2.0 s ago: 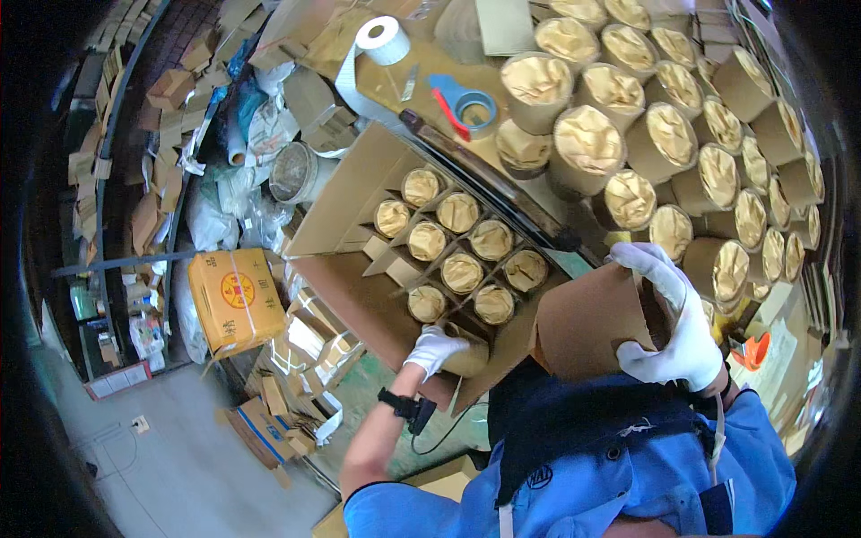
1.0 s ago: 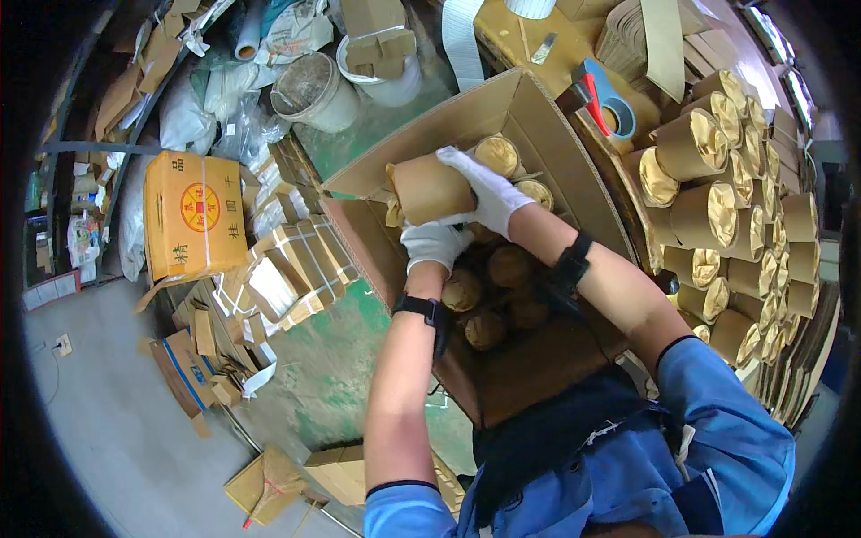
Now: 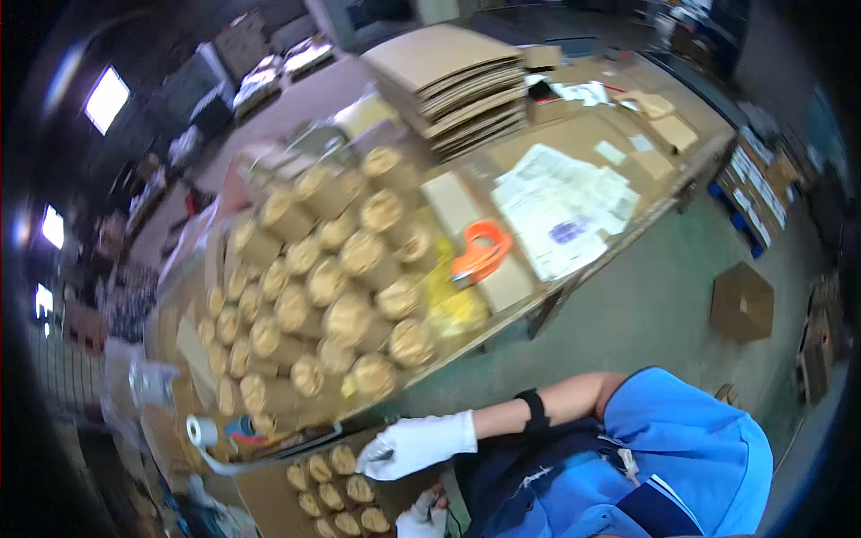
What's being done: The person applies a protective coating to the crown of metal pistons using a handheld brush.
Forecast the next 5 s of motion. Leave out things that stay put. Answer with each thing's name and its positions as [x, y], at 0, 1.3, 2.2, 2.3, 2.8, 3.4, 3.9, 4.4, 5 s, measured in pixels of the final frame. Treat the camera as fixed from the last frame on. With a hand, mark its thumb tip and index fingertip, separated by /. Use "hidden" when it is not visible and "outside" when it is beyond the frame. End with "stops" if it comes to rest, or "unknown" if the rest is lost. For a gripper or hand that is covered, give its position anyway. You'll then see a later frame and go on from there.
black smartphone: [541, 90] [559, 100] [564, 91] [563, 95] [563, 88] [556, 105] [562, 101] [542, 97] [542, 97]
left hand: [442, 506]/[436, 495] [546, 113]/[533, 127] [542, 98]/[547, 111] [545, 103]/[542, 114] [558, 117]/[534, 99] [549, 126]/[526, 116] [557, 132]/[553, 129] [582, 104]/[577, 97] [634, 94]/[624, 99]
right hand: [371, 474]/[362, 468] [646, 171]/[640, 177] [653, 155]/[646, 162] [651, 156]/[644, 161] [648, 166]/[642, 170] [645, 167]/[640, 171] [645, 172]/[642, 176] [667, 172]/[665, 179] [717, 156]/[711, 159]

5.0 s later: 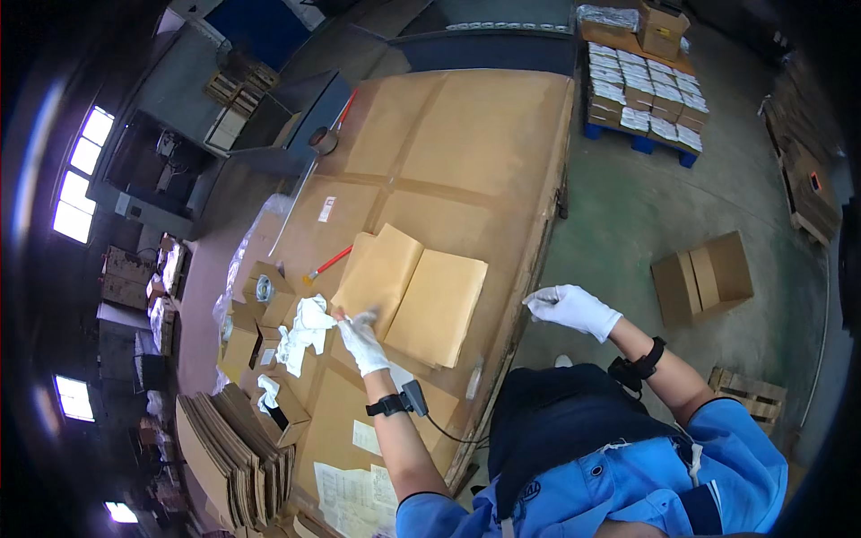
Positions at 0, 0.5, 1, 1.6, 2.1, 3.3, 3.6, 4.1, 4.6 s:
wide red-handled brush: [330, 262] [330, 262] [330, 262] [331, 262] [405, 92] hidden hidden hidden hidden
loose white glove: hidden hidden hidden hidden hidden [488, 48] [489, 56] [500, 4] [508, 2]
left hand: [338, 314]/[343, 304] [529, 333]/[535, 325] [410, 178]/[396, 182] [357, 258]/[357, 261] [405, 93]/[398, 106] [477, 48]/[476, 50] [483, 55]/[480, 56] [491, 9]/[497, 14] outside/[501, 1]
right hand: [531, 310]/[526, 306] [507, 276]/[507, 274] [568, 194]/[565, 198] [574, 143]/[574, 147] [572, 84]/[570, 92] [557, 46]/[564, 50] [561, 44]/[564, 45] outside outside/[508, 4]

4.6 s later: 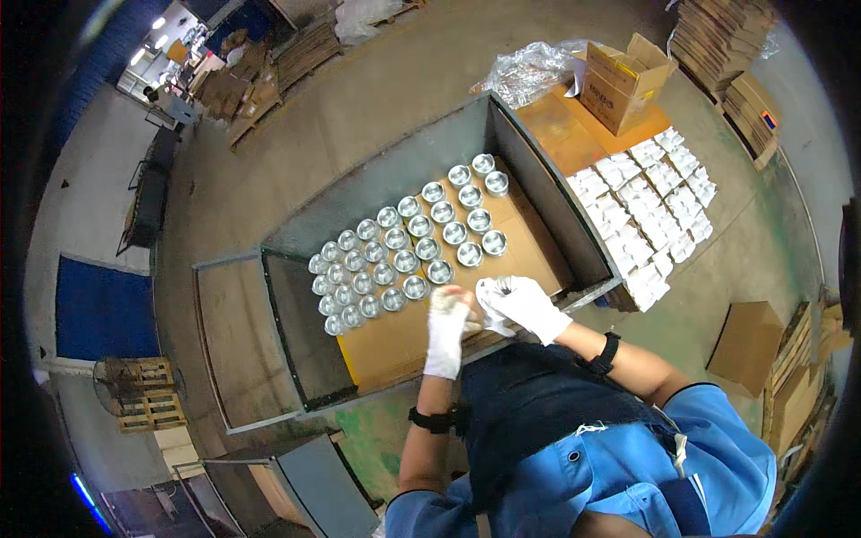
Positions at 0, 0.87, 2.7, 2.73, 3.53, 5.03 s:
loose white glove: [494, 307] [429, 279] hidden hidden hidden hidden
metal piston: [479, 221] [479, 221] [521, 223] [530, 230] outside hidden
metal piston: [494, 243] [494, 243] [503, 266] [507, 273] outside hidden
metal piston: [455, 234] [455, 234] [420, 249] [422, 248] [646, 524] hidden
metal piston: [470, 254] [470, 254] [438, 291] [434, 294] [607, 516] hidden
left hand: [465, 297]/[458, 290] [445, 269]/[451, 271] [429, 272]/[431, 259] [422, 277]/[424, 264] [620, 521]/[619, 525] [453, 183]/[453, 180]
right hand: [482, 298]/[487, 299] [427, 316]/[445, 314] [506, 254]/[508, 247] [515, 267]/[510, 255] outside [505, 181]/[507, 181]

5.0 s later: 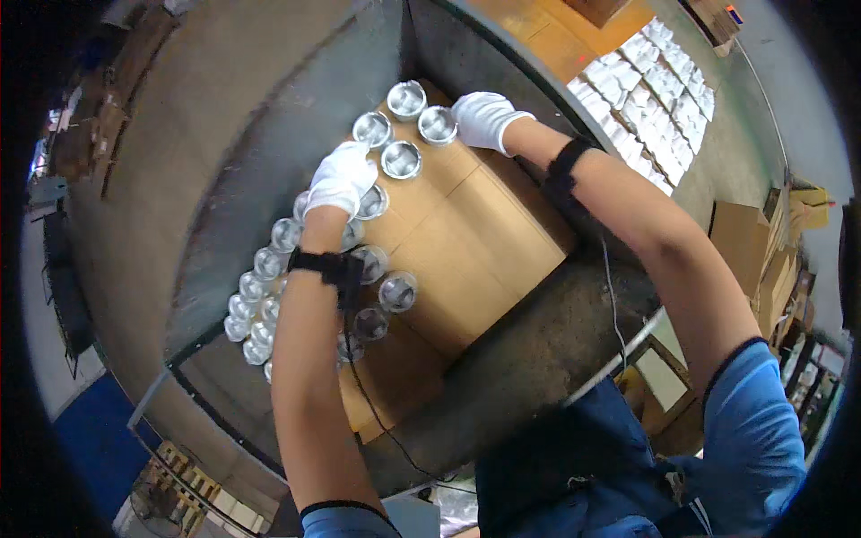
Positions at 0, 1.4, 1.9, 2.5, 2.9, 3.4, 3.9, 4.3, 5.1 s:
metal piston: [406, 101] [606, 397] [627, 537] stops
metal piston: [437, 125] [555, 448] [603, 536] [616, 535] stops
metal piston: [371, 130] [417, 461] [632, 476] [727, 453] [722, 451] [726, 435] [707, 518] outside outside
metal piston: [401, 160] [460, 487] [585, 505] [707, 465] stops
left hand: [368, 159]/[364, 150] [434, 477]/[441, 457] [593, 492]/[607, 480] [715, 454]/[712, 456] [713, 450]/[710, 452] [719, 442]/[723, 429] [718, 524]/[717, 514] [677, 529]/[664, 532] outside
right hand: [460, 128]/[462, 126] [572, 433]/[573, 414] outside/[607, 532] [620, 530]/[626, 526] outside outside outside outside outside

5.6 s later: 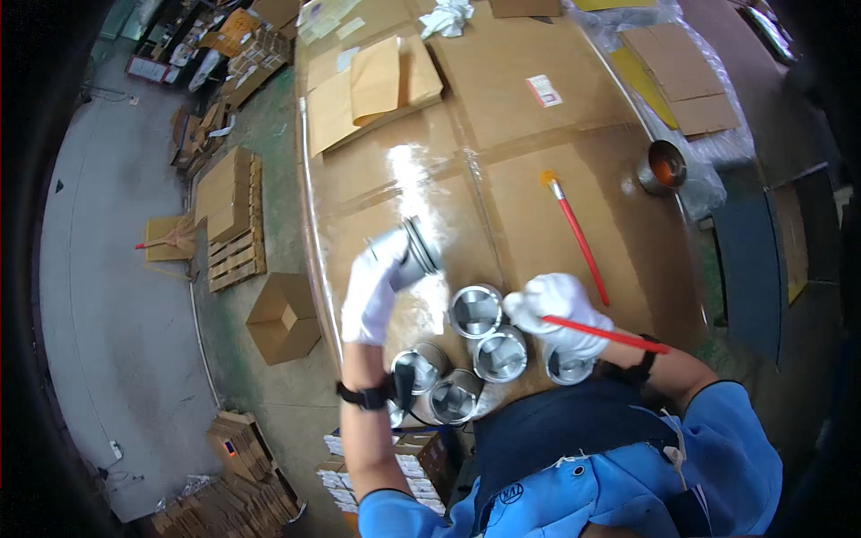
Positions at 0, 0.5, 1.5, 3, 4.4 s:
thin red-handled brush: [585, 330] [643, 246] [695, 220] [625, 255] [624, 272]
metal piston: [476, 311] [476, 311] [471, 266] [352, 163] [344, 157]
metal piston: [499, 355] [499, 355] [499, 355] [499, 355] [491, 258]
metal piston: [408, 254] [313, 174] stops
left hand: [397, 247]/[407, 235] [310, 161]/[319, 164] [450, 269]/[460, 253] [369, 162]/[354, 155] [450, 261]/[469, 240]
right hand: [511, 307]/[532, 313] [592, 216]/[592, 241] [661, 167]/[632, 188] [563, 232]/[570, 254] [565, 234]/[550, 262]

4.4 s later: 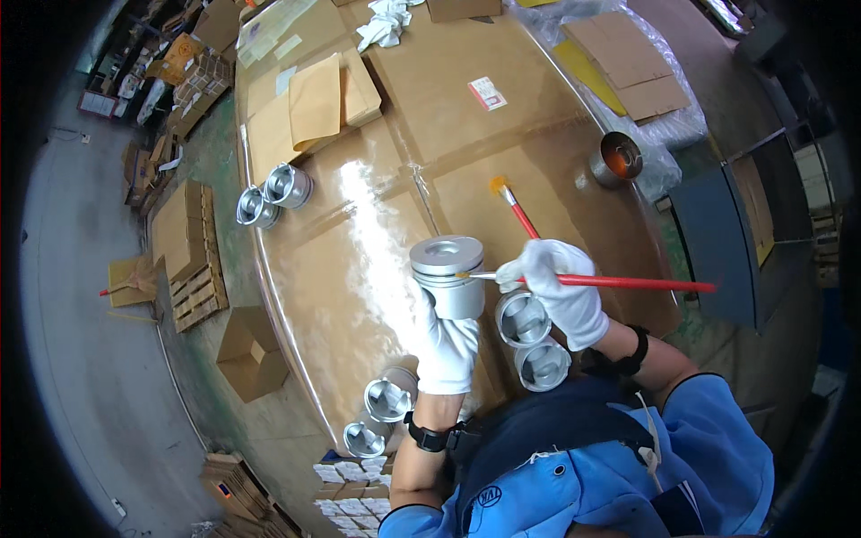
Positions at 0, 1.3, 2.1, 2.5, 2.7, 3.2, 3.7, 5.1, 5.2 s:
thin red-handled brush: [589, 281] [607, 256] [672, 196] [630, 262] [613, 246] [599, 319] [615, 258] [660, 283] [658, 262]
metal piston: [448, 276] [323, 163] stops
metal piston: [523, 317] [523, 317] [521, 305] [485, 258] [476, 265] [485, 280] [362, 138] [377, 140] [377, 140]
metal piston: [542, 364] [542, 364] [542, 364] [542, 364] [542, 364] [542, 364] [542, 364] [529, 276] [523, 276]
left hand: [406, 286]/[423, 261] [342, 166]/[331, 168] [541, 310]/[518, 307] [450, 266]/[469, 244] [438, 273]/[457, 253] [483, 267]/[482, 271] [383, 147]/[370, 143] [487, 279]/[512, 255] [482, 284]/[504, 260]
right hand: [522, 250]/[510, 278] [538, 240]/[545, 252] [648, 157]/[626, 170] [576, 224]/[549, 256] [555, 211]/[536, 249] [518, 291]/[531, 293] [543, 246]/[549, 256] [608, 245]/[581, 273] [607, 225]/[581, 263]

